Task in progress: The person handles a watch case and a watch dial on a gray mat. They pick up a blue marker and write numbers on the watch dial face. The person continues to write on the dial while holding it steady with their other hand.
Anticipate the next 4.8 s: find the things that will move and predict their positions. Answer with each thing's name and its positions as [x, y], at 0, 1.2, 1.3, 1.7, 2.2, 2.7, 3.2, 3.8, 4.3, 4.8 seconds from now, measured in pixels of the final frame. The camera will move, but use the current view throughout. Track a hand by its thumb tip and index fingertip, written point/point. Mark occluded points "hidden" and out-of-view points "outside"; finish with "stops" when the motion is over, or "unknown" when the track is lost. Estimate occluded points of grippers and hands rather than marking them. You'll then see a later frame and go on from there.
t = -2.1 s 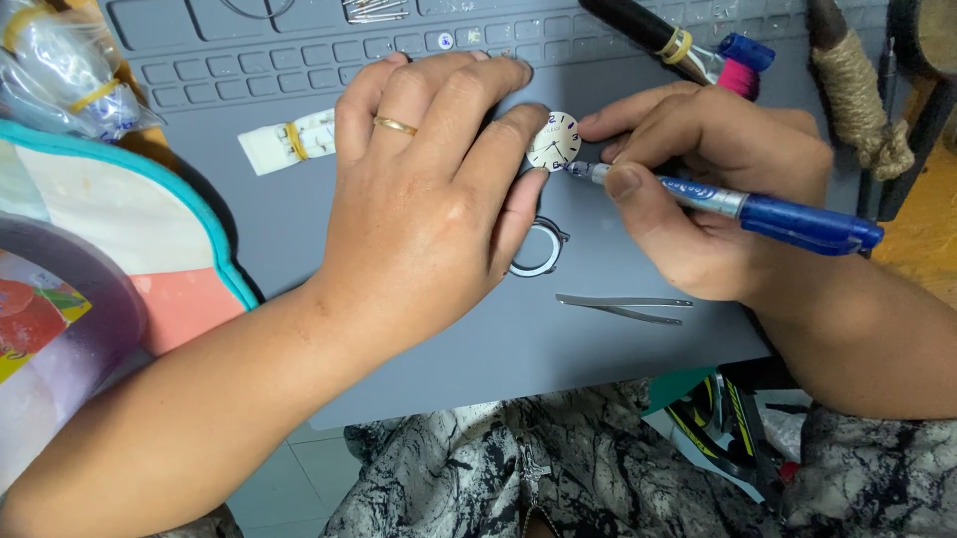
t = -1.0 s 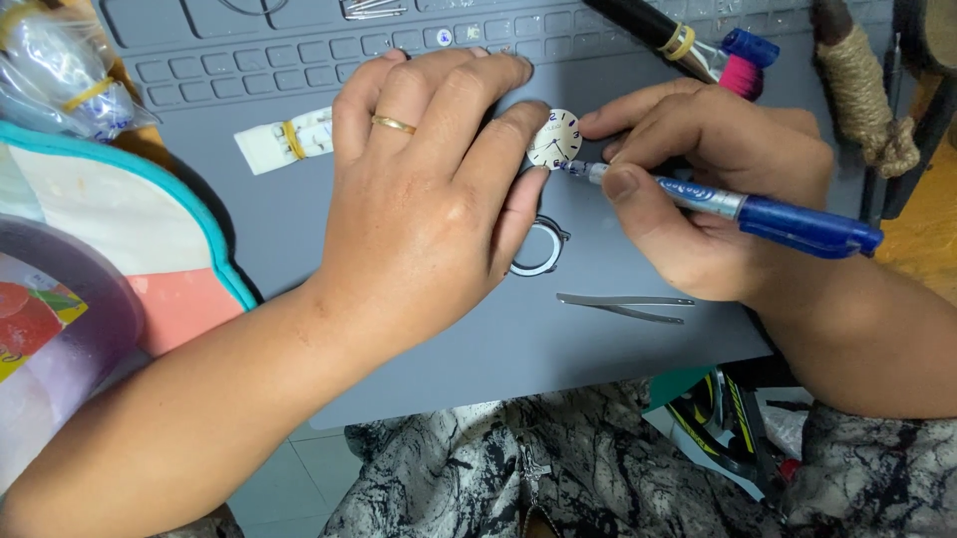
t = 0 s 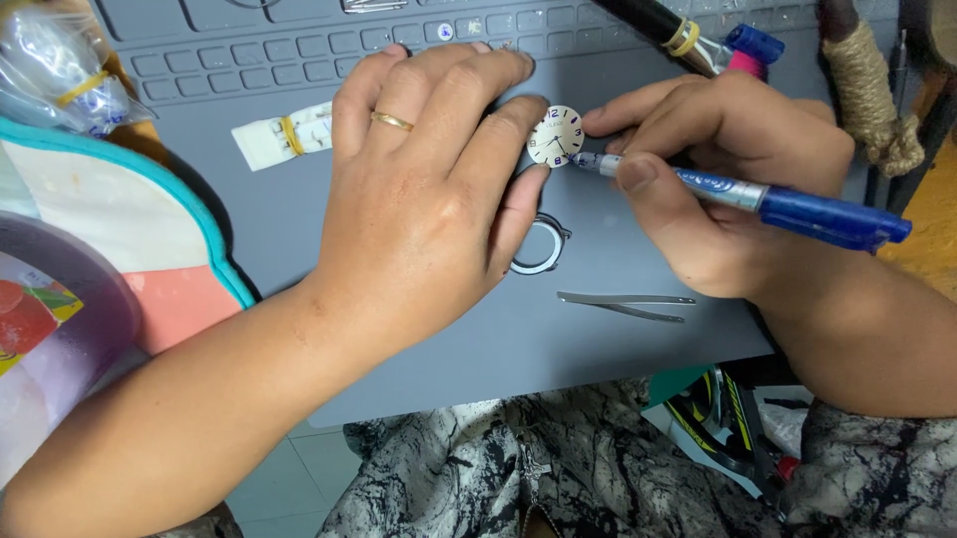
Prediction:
blue marker: [745, 196] [709, 210] [709, 210] [708, 210] [710, 211] [710, 210] [711, 210] [711, 209] [712, 208] [742, 201]
left hand: [540, 161]/[530, 113] [521, 157]/[520, 126] [521, 157]/[522, 129] [522, 156]/[520, 129] [519, 157]/[520, 129] [521, 153]/[519, 129] [523, 155]/[521, 131] [523, 155]/[520, 131] [507, 153]/[518, 131] [526, 156]/[531, 114]
right hand: [615, 157]/[635, 163] [593, 172]/[609, 184] [592, 171]/[610, 180] [592, 173]/[607, 187] [593, 172]/[608, 182] [597, 171]/[610, 184] [595, 168]/[610, 181] [596, 170]/[610, 183] [596, 166]/[609, 179] [625, 169]/[637, 143]

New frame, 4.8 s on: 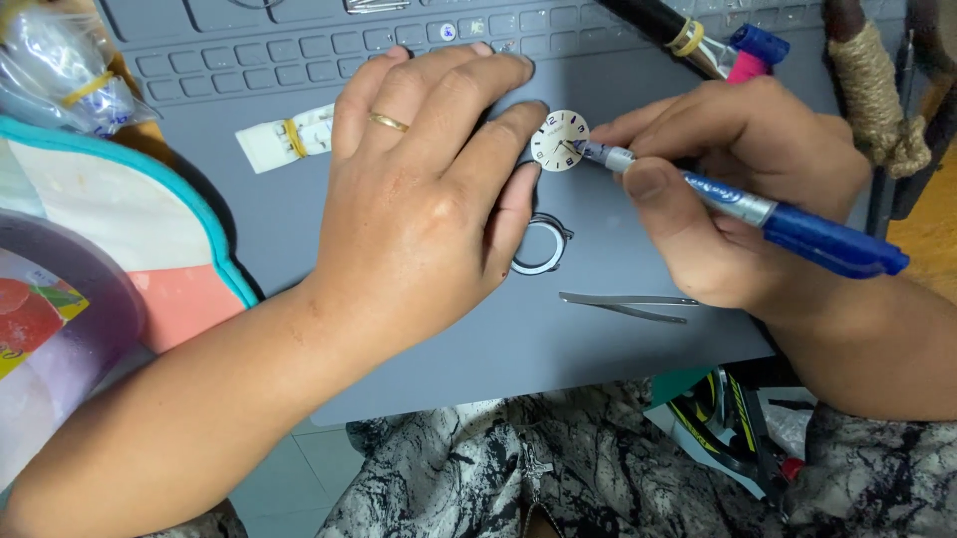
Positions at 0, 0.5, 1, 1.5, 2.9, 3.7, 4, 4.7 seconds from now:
blue marker: [745, 205] [732, 211] [721, 209] [721, 209] [718, 210] [718, 210] [736, 204] [738, 213]
right hand: [627, 172]/[640, 146] [608, 171]/[625, 172] [601, 170]/[618, 179] [598, 170]/[618, 182] [600, 168]/[613, 181] [598, 169]/[613, 184] [619, 169]/[635, 159] [612, 167]/[630, 183]

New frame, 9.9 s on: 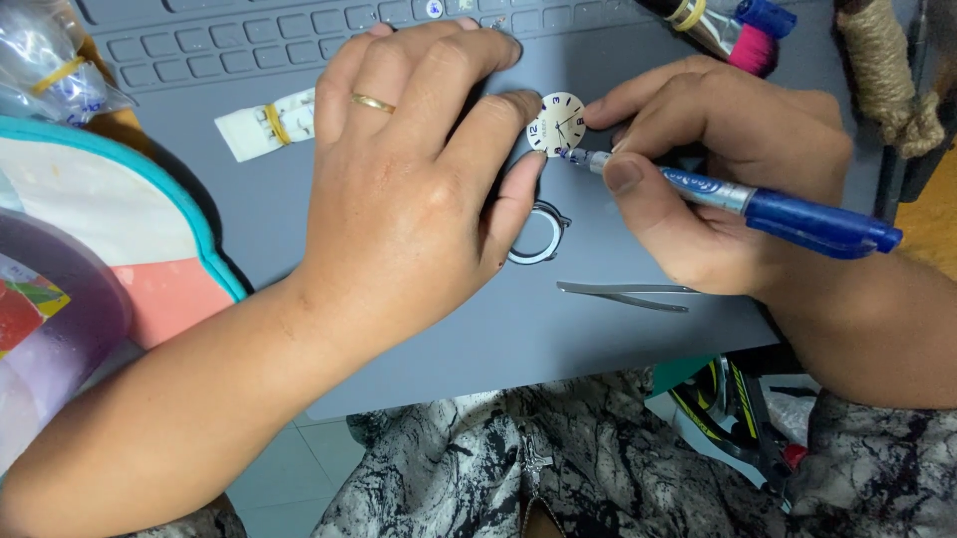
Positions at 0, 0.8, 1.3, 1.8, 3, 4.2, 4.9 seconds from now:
blue marker: [733, 197] [735, 195] [734, 196] [734, 197] [740, 194] [756, 186] [742, 194]
left hand: [536, 142]/[515, 116] [536, 143]/[519, 112] [534, 143]/[516, 113] [534, 144]/[518, 113] [533, 144]/[518, 113] [541, 143]/[531, 102] [535, 149]/[524, 107]
right hand: [605, 153]/[627, 166] [606, 154]/[628, 162] [607, 153]/[626, 165] [605, 154]/[626, 167] [611, 149]/[629, 167] [625, 155]/[640, 136] [615, 153]/[633, 153]

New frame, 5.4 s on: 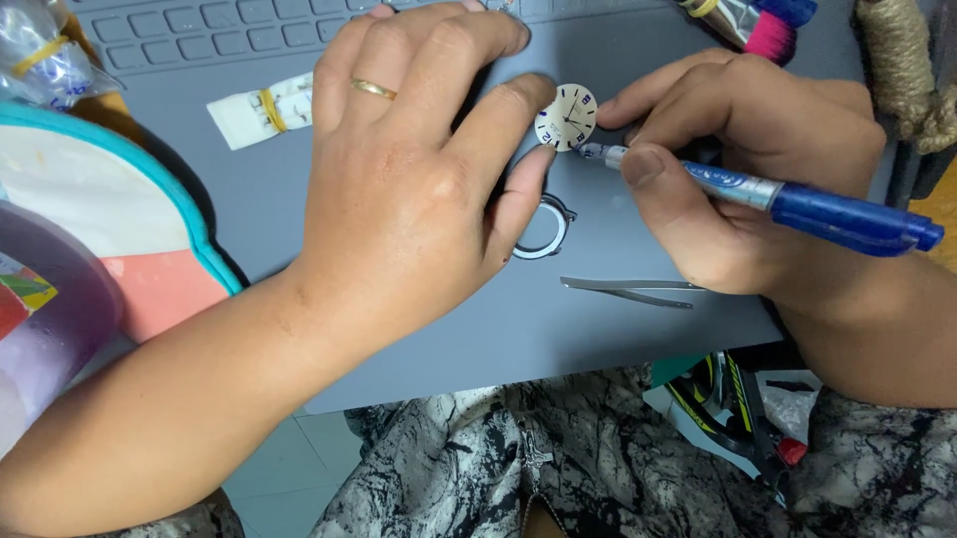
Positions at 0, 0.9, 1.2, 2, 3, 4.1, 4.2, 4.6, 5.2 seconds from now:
blue marker: [760, 193] [768, 192] [767, 192] [769, 190] [802, 172] [798, 178] [809, 165] [764, 181] [754, 176]
left hand: [542, 140]/[531, 95] [556, 135]/[545, 97] [554, 137]/[540, 95] [556, 137]/[541, 96] [549, 133]/[542, 85] [543, 181]/[540, 82] [542, 178]/[528, 95] [542, 172]/[523, 100] [535, 154]/[518, 113]
right hand: [626, 148]/[644, 151] [629, 147]/[649, 153] [627, 147]/[649, 152] [628, 151]/[646, 147] [666, 128]/[669, 140] [667, 150]/[657, 130] [680, 140]/[659, 127] [646, 145]/[649, 125] [624, 140]/[637, 119]

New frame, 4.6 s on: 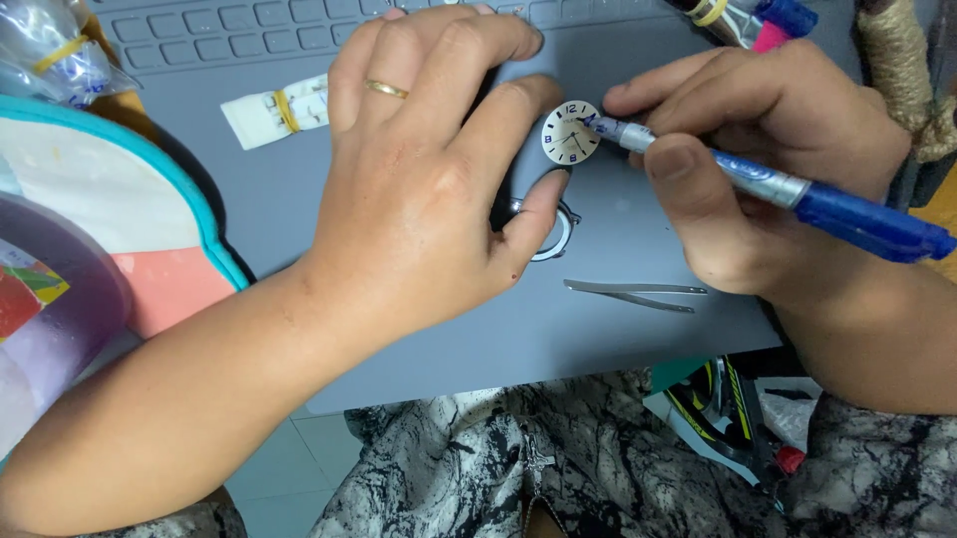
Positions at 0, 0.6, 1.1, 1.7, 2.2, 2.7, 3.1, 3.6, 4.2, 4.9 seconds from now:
blue marker: [773, 185] [763, 181] [762, 180] [757, 181] [756, 180] [757, 177] [766, 175] [754, 177] stops
left hand: [555, 174]/[540, 104] [550, 156]/[535, 117] [557, 158]/[537, 122] [552, 161]/[535, 119] [550, 161]/[533, 120] [547, 157]/[533, 117] stops
right hand: [659, 149]/[661, 130] [637, 144]/[650, 124] [638, 141]/[651, 132] [632, 139]/[646, 131] [631, 142]/[644, 133] [633, 141]/[647, 130] [639, 140]/[650, 128] [630, 147]/[646, 123] [625, 146]/[643, 127] [632, 143]/[646, 126]

